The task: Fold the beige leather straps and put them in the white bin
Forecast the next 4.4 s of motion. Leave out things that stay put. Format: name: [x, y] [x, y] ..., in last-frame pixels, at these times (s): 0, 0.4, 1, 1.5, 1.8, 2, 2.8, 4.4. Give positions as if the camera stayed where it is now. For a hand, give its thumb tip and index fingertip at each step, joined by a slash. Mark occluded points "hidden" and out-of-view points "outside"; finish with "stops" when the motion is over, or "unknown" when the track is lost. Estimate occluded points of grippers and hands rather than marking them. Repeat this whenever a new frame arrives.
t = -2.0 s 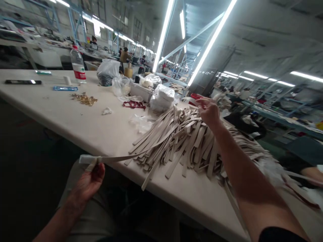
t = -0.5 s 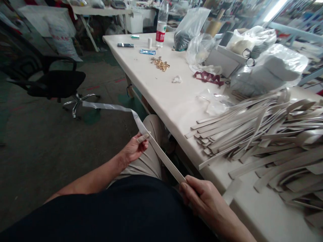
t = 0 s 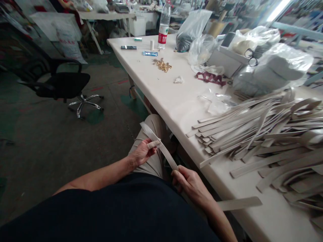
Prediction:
beige leather strap: [173, 165] [169, 159] [168, 153] [171, 156] [176, 158] [173, 158] [158, 159] outside
clear plastic sleeve: [147, 130] [148, 131] [150, 133] [153, 137] [154, 141] [154, 141] [158, 159] hidden
left hand: [162, 144]/[159, 142] [167, 153]/[165, 152] [169, 153]/[165, 151] [171, 154]/[165, 152] [172, 154]/[166, 153] [173, 156]/[164, 156] [141, 125]/[149, 126] unknown
right hand: [173, 170]/[175, 181] [172, 166]/[176, 177] [178, 167]/[179, 175] [185, 183]/[182, 168] [209, 193]/[204, 187] [200, 186]/[192, 184] [195, 189]/[186, 190] unknown

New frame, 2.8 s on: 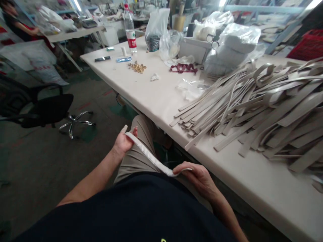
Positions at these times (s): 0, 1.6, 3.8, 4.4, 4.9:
beige leather strap: [147, 154] outside hidden hidden hidden
clear plastic sleeve: hidden hidden [191, 90] [188, 92] [160, 108]
right hand: [181, 170]/[175, 174] outside unknown

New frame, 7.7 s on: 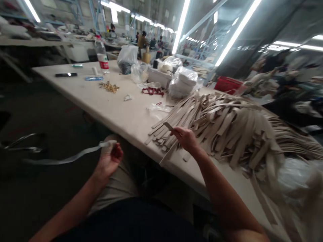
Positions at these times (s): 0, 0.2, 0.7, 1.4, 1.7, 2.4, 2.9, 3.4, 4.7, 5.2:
beige leather strap: [194, 134] [164, 156] [148, 161] [141, 161] [135, 161] [135, 150] [129, 164] [129, 164] [125, 163] [138, 174]
clear plastic sleeve: hidden [106, 152] [108, 155] [104, 155] [102, 158] [89, 153] [90, 151] [93, 150] [116, 160] [139, 175]
right hand: [171, 133]/[169, 133] [151, 154]/[147, 149] [145, 161]/[141, 151] [140, 165]/[135, 154] [141, 160]/[135, 157] [143, 151]/[142, 153] [133, 166]/[135, 175] [138, 166]/[141, 170] [148, 176]/[141, 178] [164, 183]/[159, 182]

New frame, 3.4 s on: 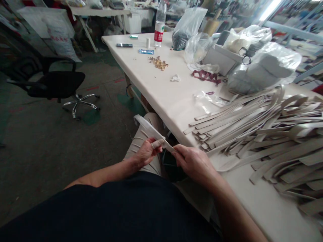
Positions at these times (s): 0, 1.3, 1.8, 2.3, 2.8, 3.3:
beige leather strap: [168, 147] [167, 145] [182, 163] [198, 204] [243, 236] outside
clear plastic sleeve: [142, 122] [159, 139] [181, 162] [196, 200] [219, 231] [215, 231]
left hand: [163, 139]/[160, 138] [178, 155]/[171, 157] unknown
right hand: [175, 153]/[176, 157] [189, 168]/[181, 166] [209, 186]/[200, 180] [272, 229]/[250, 214] outside outside

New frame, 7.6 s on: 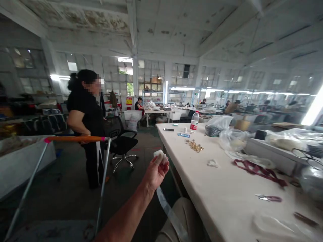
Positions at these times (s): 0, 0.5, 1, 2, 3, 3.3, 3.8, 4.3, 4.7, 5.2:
clear plastic sleeve: [166, 205] [167, 181] [168, 204] [178, 218] [180, 213] [175, 208] [178, 215] [179, 218] [179, 222] [180, 232]
left hand: [162, 153]/[162, 157] [172, 178]/[171, 182] [178, 200]/[178, 208] [188, 213]/[188, 219] [195, 228]/[191, 228] [196, 235]/[192, 237] [186, 235]/[184, 230] [193, 241]/[188, 237] [191, 240]/[186, 238] outside

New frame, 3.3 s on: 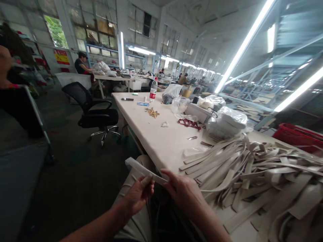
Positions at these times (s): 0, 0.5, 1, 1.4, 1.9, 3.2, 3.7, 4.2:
beige leather strap: [160, 180] [170, 188] [167, 193] [165, 196] [148, 190] outside outside outside
clear plastic sleeve: [135, 165] [138, 169] [139, 170] [138, 173] [139, 179] outside outside outside
left hand: [151, 175]/[149, 177] [145, 178]/[143, 176] [149, 179]/[146, 179] [148, 180]/[144, 180] [155, 199]/[157, 196] outside unknown
right hand: [169, 184]/[162, 173] [182, 193]/[173, 181] [177, 200]/[171, 195] [182, 228]/[174, 218] [169, 214]/[158, 211] outside outside outside

